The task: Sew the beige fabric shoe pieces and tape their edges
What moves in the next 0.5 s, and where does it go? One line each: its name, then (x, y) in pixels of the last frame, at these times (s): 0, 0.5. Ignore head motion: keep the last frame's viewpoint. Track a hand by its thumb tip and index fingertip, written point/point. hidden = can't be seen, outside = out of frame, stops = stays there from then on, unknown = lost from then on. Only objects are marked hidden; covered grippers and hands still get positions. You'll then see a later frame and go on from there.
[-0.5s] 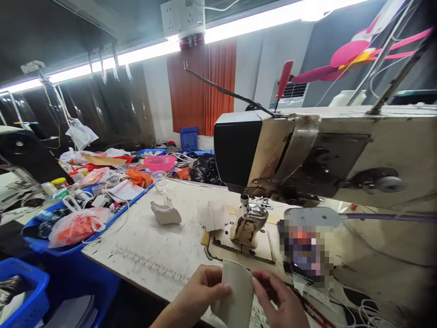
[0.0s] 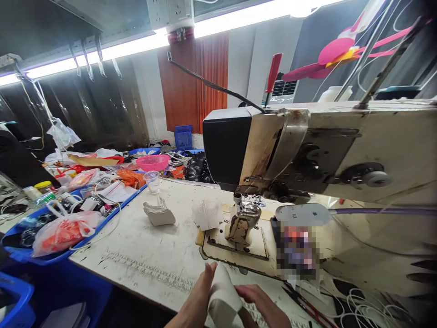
beige fabric shoe piece: (224, 299) (238, 305)
left hand: (207, 261)/(224, 265) (214, 279)/(238, 296)

